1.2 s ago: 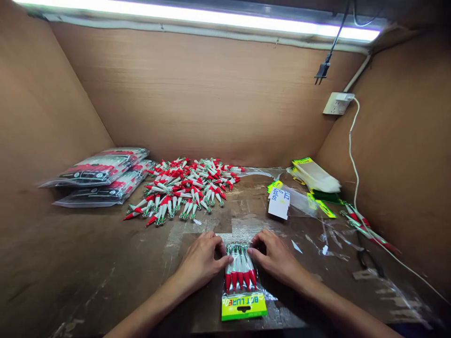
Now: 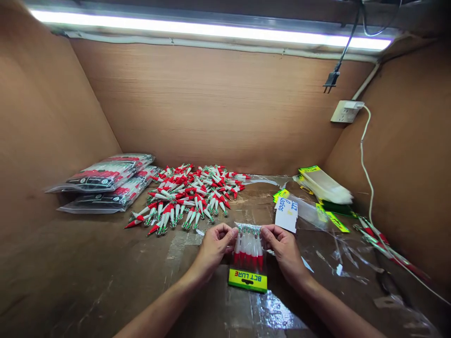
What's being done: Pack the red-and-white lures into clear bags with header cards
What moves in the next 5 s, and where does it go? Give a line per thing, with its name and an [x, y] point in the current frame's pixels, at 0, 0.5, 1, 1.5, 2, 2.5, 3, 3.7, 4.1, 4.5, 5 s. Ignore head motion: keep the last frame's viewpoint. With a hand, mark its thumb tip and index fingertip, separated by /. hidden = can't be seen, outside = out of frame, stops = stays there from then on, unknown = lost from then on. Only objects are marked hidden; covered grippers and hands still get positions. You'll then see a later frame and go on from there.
filled lure bag with yellow header: [248, 257] [243, 252] [89, 277] [90, 269] stops
white card sleeve with blue lettering: [286, 215] [286, 215] [287, 203] [235, 242] [234, 253] [233, 251] [233, 248] [230, 246] [233, 247] stops
red-and-white lure: hidden hidden hidden hidden hidden [223, 172] [258, 217] [251, 240] [246, 255] stops
left hand: [239, 230]/[234, 237] [241, 233]/[243, 241] [128, 228]/[132, 210] [223, 263]/[223, 228] [227, 277]/[228, 240] [222, 276]/[228, 237] [221, 263]/[230, 234] [225, 265]/[231, 227] [224, 265]/[229, 230] [224, 271]/[229, 232] [225, 273]/[229, 232]
right hand: [262, 228]/[259, 233] [258, 233]/[251, 239] [297, 209]/[290, 201] [241, 221]/[244, 227] [218, 182]/[218, 180] [220, 176]/[221, 180] [265, 220]/[260, 222] [244, 251]/[238, 255] [241, 216]/[237, 219] [220, 177]/[217, 179] [241, 153]/[242, 156]

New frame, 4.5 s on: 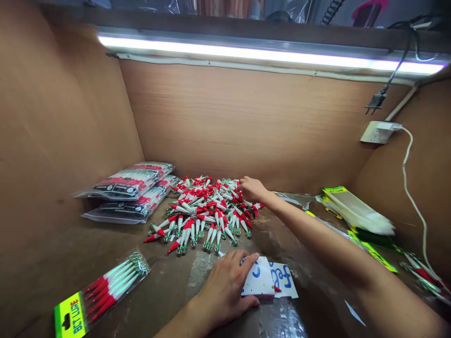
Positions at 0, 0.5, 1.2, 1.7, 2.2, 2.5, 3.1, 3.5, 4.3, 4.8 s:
red-and-white lure: hidden [266, 171] [292, 245] [290, 255] [277, 268] [278, 266] [279, 280] stops
red-and-white lure: hidden hidden hidden hidden hidden hidden hidden [253, 188] [263, 179] [291, 247]
left hand: [257, 307]/[260, 257] [258, 310]/[260, 257] [255, 292]/[264, 255] [256, 292]/[264, 255] [257, 289]/[265, 254] [258, 286]/[265, 253] [259, 290]/[268, 257] [261, 299]/[267, 256] [259, 304]/[266, 257] [254, 289]/[264, 254]
right hand: [243, 191]/[240, 193] [268, 167]/[267, 170] [310, 249]/[306, 243] [309, 253]/[303, 253] [286, 271]/[280, 268] [286, 270]/[278, 266] [288, 283]/[278, 274] [258, 186]/[254, 185] [262, 180]/[255, 182] [305, 257]/[295, 249]

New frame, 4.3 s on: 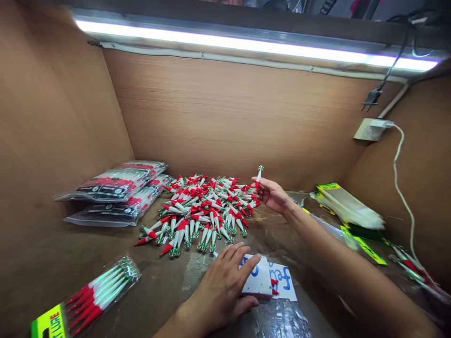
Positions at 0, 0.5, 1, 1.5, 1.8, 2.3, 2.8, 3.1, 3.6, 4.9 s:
red-and-white lure: [259, 177] [284, 246] [270, 268] [275, 276] stops
red-and-white lure: hidden hidden hidden hidden hidden hidden [248, 194] [262, 193] [291, 226] [274, 269]
left hand: [256, 306]/[262, 258] [250, 290]/[260, 254] [253, 290]/[261, 256] [251, 296]/[259, 256] [252, 301]/[259, 256] [254, 308]/[260, 258] [253, 305]/[260, 260] [252, 306]/[260, 260] [249, 293]/[260, 257] [252, 293]/[262, 257]
right hand: [258, 179]/[251, 181] [301, 256]/[290, 248] [276, 268]/[269, 267] [272, 227]/[266, 228] [242, 186]/[242, 182] [262, 183]/[258, 183] [245, 194]/[248, 198] [263, 196]/[256, 201] [298, 243]/[290, 234] [276, 267]/[268, 270]

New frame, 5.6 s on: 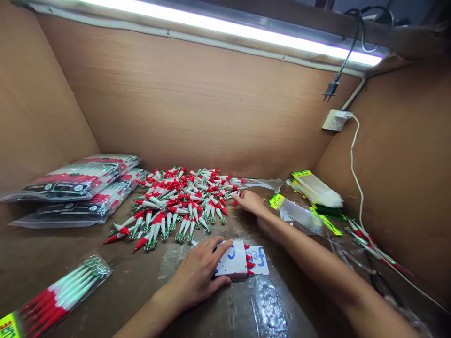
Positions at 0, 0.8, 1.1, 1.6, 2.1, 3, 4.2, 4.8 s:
white card sleeve with blue lettering: [237, 259] [244, 257] [247, 254] [244, 245] [251, 254] [253, 258] [256, 268] [256, 268]
red-and-white lure: [236, 200] [278, 212] [266, 234] [268, 227] [261, 240] [256, 245] hidden hidden
clear bag with yellow header: hidden hidden hidden hidden hidden [292, 209] [224, 233] [219, 235]
left hand: [226, 279]/[234, 243] [225, 273]/[236, 240] [226, 272]/[236, 239] [225, 263]/[232, 234] [232, 274]/[240, 238] [234, 272]/[240, 238] [240, 235]/[240, 233] [244, 270]/[246, 222]
right hand: [235, 198]/[241, 203] [280, 220]/[270, 211] [276, 238]/[273, 239] [280, 228]/[275, 228] [264, 242]/[260, 241] [298, 215]/[298, 218] [262, 238]/[257, 238] [263, 260]/[243, 242]

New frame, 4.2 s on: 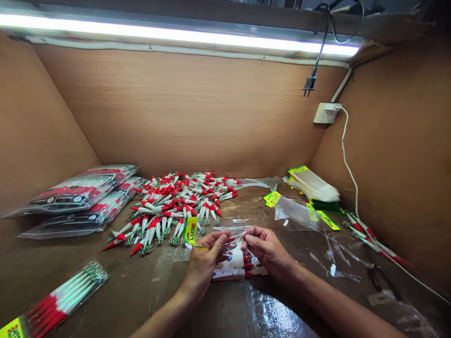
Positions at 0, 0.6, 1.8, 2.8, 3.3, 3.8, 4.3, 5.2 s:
white card sleeve with blue lettering: [235, 265] [235, 265] [256, 279] [264, 304] [258, 304] [254, 306] [249, 313] [243, 312]
clear bag with yellow header: [211, 235] [202, 237] [170, 280] [182, 287] [180, 289] [182, 289] [182, 291] [172, 295]
left hand: [226, 235]/[229, 234] [228, 270]/[226, 222] [195, 309]/[208, 257] [214, 321]/[223, 264] outside/[225, 273] [211, 314]/[226, 275] [207, 317]/[226, 272] [209, 285]/[211, 280]
right hand: [247, 237]/[244, 238] [245, 259]/[230, 242] [282, 292]/[247, 293] [290, 328]/[265, 274] [288, 324]/[259, 272] [284, 329]/[258, 275] outside/[252, 280] [274, 337]/[247, 281]

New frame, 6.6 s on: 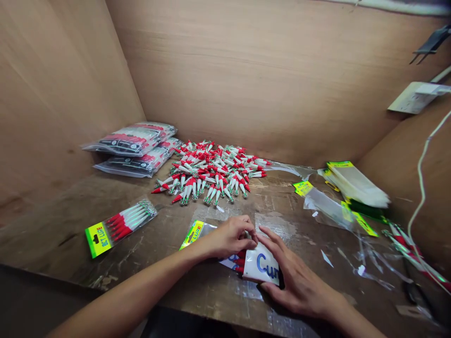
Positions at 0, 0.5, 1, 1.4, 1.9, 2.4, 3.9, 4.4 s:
white card sleeve with blue lettering: [255, 262] [257, 260] [270, 246] [282, 219] [246, 189] [263, 210] [315, 195] [315, 195]
clear bag with yellow header: [215, 244] [222, 247] [232, 237] [253, 224] [251, 218] [265, 246] [261, 225] [270, 231]
left hand: [258, 244]/[256, 245] [248, 278]/[254, 231] [270, 272]/[270, 230] [279, 241]/[276, 210] [246, 201]/[257, 185] [259, 215]/[274, 211] [271, 220]/[266, 198] [271, 219]/[267, 214]
right hand: [272, 284]/[260, 236] [267, 289]/[259, 259] [277, 270]/[267, 236] [291, 240]/[308, 171] [306, 212]/[314, 189] [267, 194]/[256, 179] [269, 213]/[267, 213] [285, 202]/[280, 204]

